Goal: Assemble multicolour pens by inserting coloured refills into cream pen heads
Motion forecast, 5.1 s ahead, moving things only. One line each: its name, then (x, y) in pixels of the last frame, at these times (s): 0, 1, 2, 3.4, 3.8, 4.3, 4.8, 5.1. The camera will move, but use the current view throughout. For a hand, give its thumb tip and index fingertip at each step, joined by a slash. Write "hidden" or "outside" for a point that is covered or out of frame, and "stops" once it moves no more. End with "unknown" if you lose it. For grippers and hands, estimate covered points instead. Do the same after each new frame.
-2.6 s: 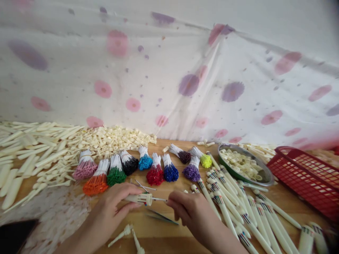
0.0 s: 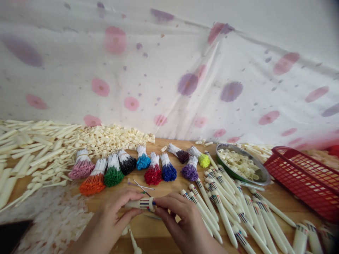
cream slotted pen barrel: (137, 204) (138, 205) (133, 198) (133, 200) (134, 200) (129, 193) (134, 201) (135, 202)
brown-tipped refill: hidden hidden hidden hidden hidden (167, 189) (159, 205) (159, 207)
bundle of dark brown refills: (179, 153) (179, 153) (179, 153) (173, 156) stops
bundle of purple refills: (191, 169) (191, 169) (190, 162) (189, 178) stops
left hand: (138, 207)/(144, 200) (138, 207)/(145, 201) (138, 200)/(132, 200) (138, 201)/(133, 200) (138, 201)/(133, 202) (128, 194)/(130, 194) (130, 201)/(134, 199) (132, 202)/(135, 201)
right hand: (159, 209)/(150, 205) (157, 207)/(149, 211) (180, 171)/(179, 173) (176, 157)/(176, 154) (174, 160)/(174, 159) (182, 192)/(190, 205) (174, 206)/(183, 215) (174, 208)/(181, 216)

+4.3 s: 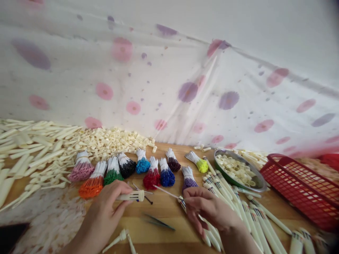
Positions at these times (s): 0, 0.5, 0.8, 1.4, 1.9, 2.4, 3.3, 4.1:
cream slotted pen barrel: (129, 196) (134, 204) (135, 205) (137, 209) stops
brown-tipped refill: (167, 193) (159, 208) (159, 210) (159, 216) (154, 215) (152, 207) hidden hidden
left hand: (128, 198)/(131, 197) (130, 204)/(135, 203) (132, 205)/(136, 205) (131, 207)/(137, 207) (134, 209)/(138, 209) (132, 208)/(135, 208) (135, 213)/(138, 211) (134, 210)/(137, 210)
right hand: (182, 196)/(189, 209) (175, 209)/(182, 219) (174, 212)/(181, 220) (173, 216)/(179, 227) (156, 207)/(159, 226) (163, 204)/(157, 207) (157, 212)/(148, 213) (155, 211)/(150, 214)

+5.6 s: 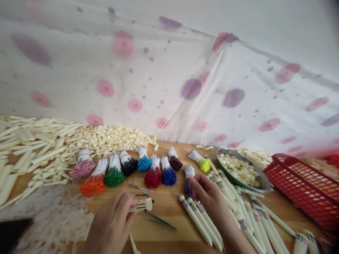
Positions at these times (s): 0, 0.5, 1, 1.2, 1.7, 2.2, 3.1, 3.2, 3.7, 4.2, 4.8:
purple-tipped refill: hidden hidden hidden hidden hidden (167, 210) (161, 209) (162, 209) (161, 209) (161, 211) (153, 207)
bundle of purple refills: (189, 181) (192, 182) (186, 177) stops
left hand: (133, 204)/(137, 208) (138, 206)/(136, 206) (139, 207)/(136, 207) (138, 206)/(137, 208) (137, 207)/(136, 207) (131, 201)/(135, 202) (133, 203)/(136, 203) (132, 204)/(136, 203) (135, 203)/(136, 203) (130, 205)/(137, 205) (134, 203)/(138, 205)
right hand: (188, 179)/(191, 191) (204, 179)/(208, 188) (192, 181)/(188, 180) (186, 178)/(187, 177) (189, 175)/(191, 186) (185, 214)/(197, 233) (177, 209)/(190, 221) (176, 209)/(190, 220) (175, 209)/(188, 220) (175, 210)/(187, 221) (160, 199)/(159, 219)

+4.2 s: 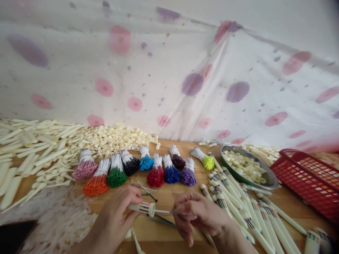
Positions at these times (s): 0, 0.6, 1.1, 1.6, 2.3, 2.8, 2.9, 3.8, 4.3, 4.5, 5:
purple-tipped refill: (164, 212) (156, 208) (154, 205) (153, 206) hidden hidden hidden hidden hidden hidden hidden
left hand: (133, 205)/(139, 206) (137, 204)/(140, 206) (131, 200)/(137, 202) (130, 199)/(137, 202) (129, 204)/(139, 206) (131, 203)/(139, 204) (131, 203)/(139, 205) (130, 203)/(140, 207) (132, 205)/(139, 210) (133, 204)/(138, 208) (141, 208)/(139, 206)
right hand: (179, 211)/(192, 222) (162, 199)/(162, 220) (158, 207)/(153, 207) (156, 207)/(150, 209) (151, 212)/(145, 217) (153, 207)/(147, 216) (154, 206)/(149, 213) (150, 213)/(152, 218) (150, 216)/(156, 214) (152, 213)/(156, 212) (203, 160)/(202, 166)

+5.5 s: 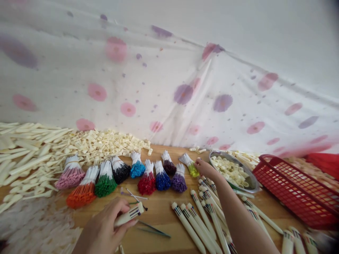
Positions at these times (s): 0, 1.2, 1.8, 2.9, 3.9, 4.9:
yellow-tipped refill: hidden hidden (194, 175) (160, 221) (150, 219) (147, 210)
bundle of neon yellow refills: (190, 166) (193, 172) (189, 169) stops
left hand: (131, 217)/(127, 215) (130, 220)/(130, 217) (133, 220)/(130, 216) (132, 218)/(128, 215) (134, 217)/(132, 214) (125, 213)/(132, 213)
right hand: (192, 167)/(193, 164) (197, 174)/(197, 171) (198, 180)/(204, 188) (177, 223)/(182, 229) (149, 225)/(153, 223) (151, 210)/(147, 213)

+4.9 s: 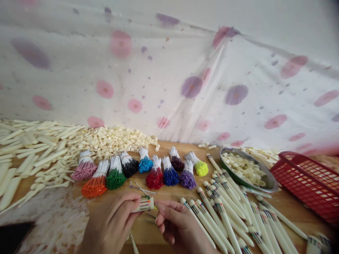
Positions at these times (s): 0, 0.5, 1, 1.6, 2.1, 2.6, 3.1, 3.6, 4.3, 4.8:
cream slotted pen barrel: (141, 205) (140, 206) (140, 208) (142, 214) (143, 216) (139, 208) (133, 208) (135, 210) stops
teal tweezers: (163, 224) (163, 224) (163, 224) (163, 224) (163, 224) (163, 224) (159, 210) (158, 216) stops
left hand: (134, 205)/(141, 205) (138, 205)/(140, 204) (138, 205)/(140, 207) (140, 213)/(141, 213) (138, 211)/(141, 215) (142, 210)/(139, 207) (138, 212)/(129, 206) (140, 213)/(131, 208) stops
right hand: (160, 203)/(155, 207) (160, 203)/(153, 204) (157, 207)/(152, 208) (155, 213)/(154, 218) (156, 215)/(156, 220) (156, 211)/(154, 207) (166, 214)/(164, 212) (164, 218)/(160, 219) (164, 214)/(160, 222) (162, 215)/(161, 224)

